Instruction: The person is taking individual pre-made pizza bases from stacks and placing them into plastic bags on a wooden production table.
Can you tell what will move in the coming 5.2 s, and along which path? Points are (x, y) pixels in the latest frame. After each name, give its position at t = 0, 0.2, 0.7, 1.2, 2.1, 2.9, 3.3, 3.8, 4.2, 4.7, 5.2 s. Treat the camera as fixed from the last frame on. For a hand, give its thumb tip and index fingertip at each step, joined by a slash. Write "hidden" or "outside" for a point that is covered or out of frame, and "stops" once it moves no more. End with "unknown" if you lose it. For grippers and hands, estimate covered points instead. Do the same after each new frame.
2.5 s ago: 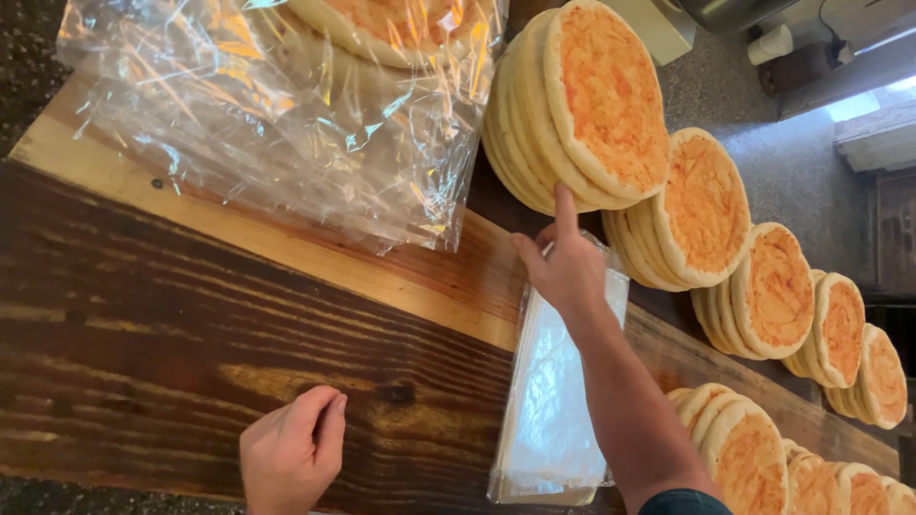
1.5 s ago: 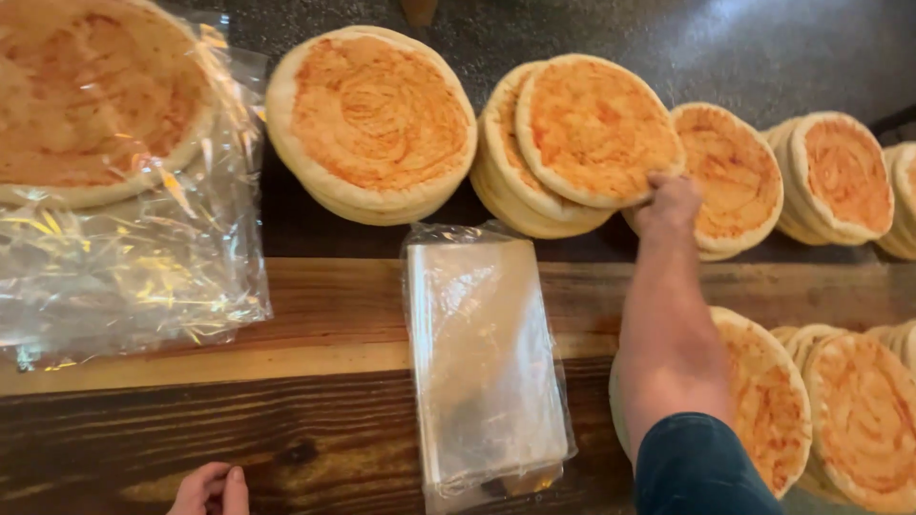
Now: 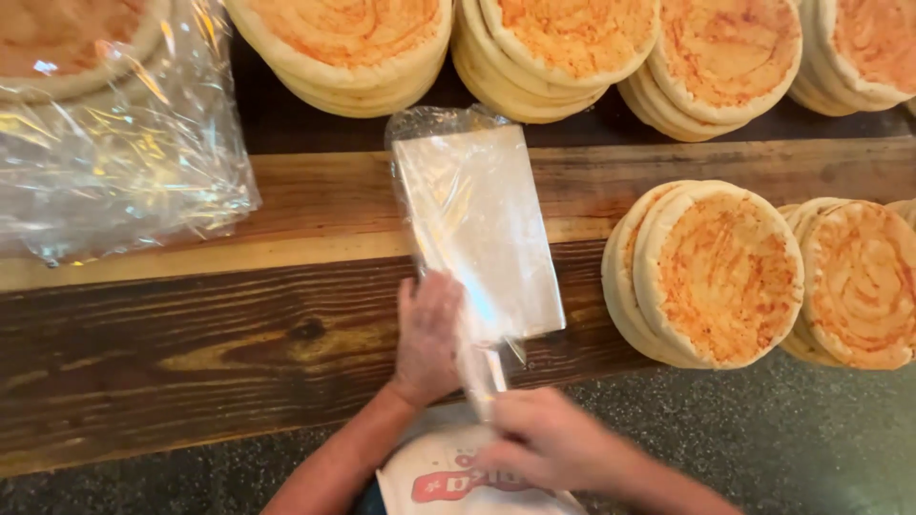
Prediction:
clear plastic bag: (479, 365) (614, 388) (477, 272) (450, 264) (460, 250) (475, 272) (473, 252) (415, 281) (460, 294) (539, 312) (480, 213)
left hand: (485, 338)/(465, 295) (523, 339)/(539, 334) (526, 207)/(514, 139) (514, 276)/(512, 252) (504, 259)/(508, 262) (475, 235)/(476, 239) (528, 249)/(531, 250) (433, 272)/(418, 222) (409, 226)/(396, 216) (401, 200)/(406, 207) (502, 257)/(498, 271)
right hand: (484, 446)/(518, 434) (694, 430)/(769, 305) (587, 251)/(588, 263) (559, 261)/(559, 264) (557, 299)/(561, 309) (559, 305)/(557, 324) (558, 284)/(542, 273) (527, 281)/(529, 293) (575, 301)/(583, 313) (744, 333)/(723, 355) (546, 278)/(532, 306)

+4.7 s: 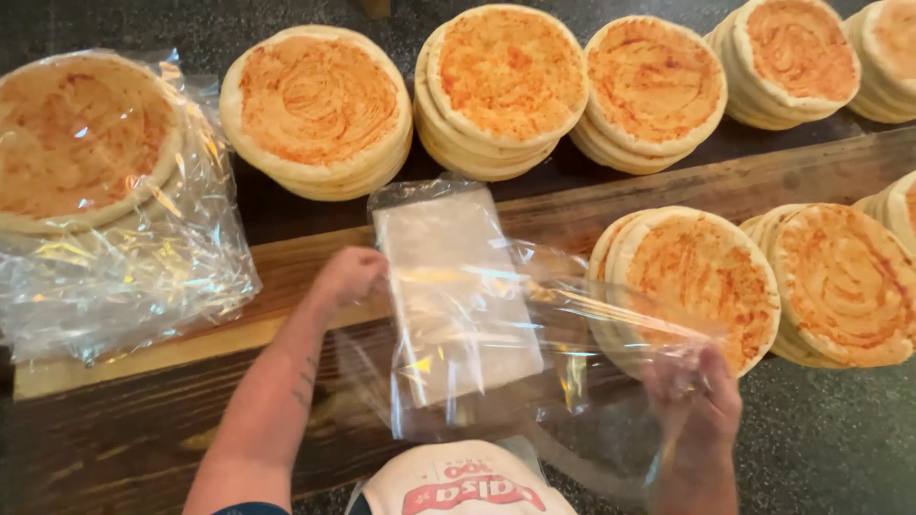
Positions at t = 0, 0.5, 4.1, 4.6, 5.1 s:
clear plastic bag: (515, 351) (439, 270) (387, 279) (396, 273) (388, 361)
sauced pizza base with swirled topping: (315, 102) (315, 102) (404, 349) (415, 340) (394, 361)
left hand: (382, 265)/(390, 270) (462, 305)/(460, 318) unknown
right hand: (703, 345)/(687, 370) (507, 318)/(498, 346) (430, 370)/(465, 314) (457, 327)/(454, 313) (503, 411)/(494, 417)

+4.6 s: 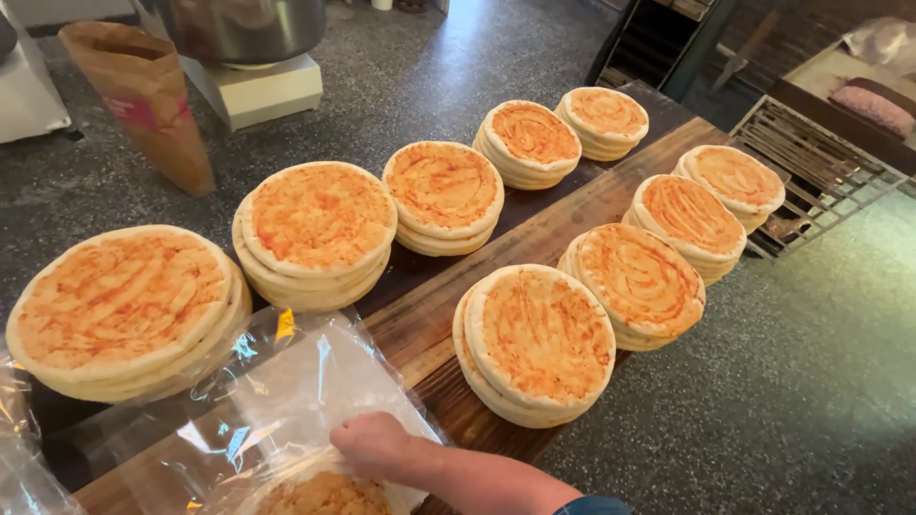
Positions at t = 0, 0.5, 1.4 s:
clear plastic bag: (272, 436) outside outside
sauced pizza base with swirled topping: (322, 501) outside outside
right hand: (359, 462)/(350, 449) outside outside

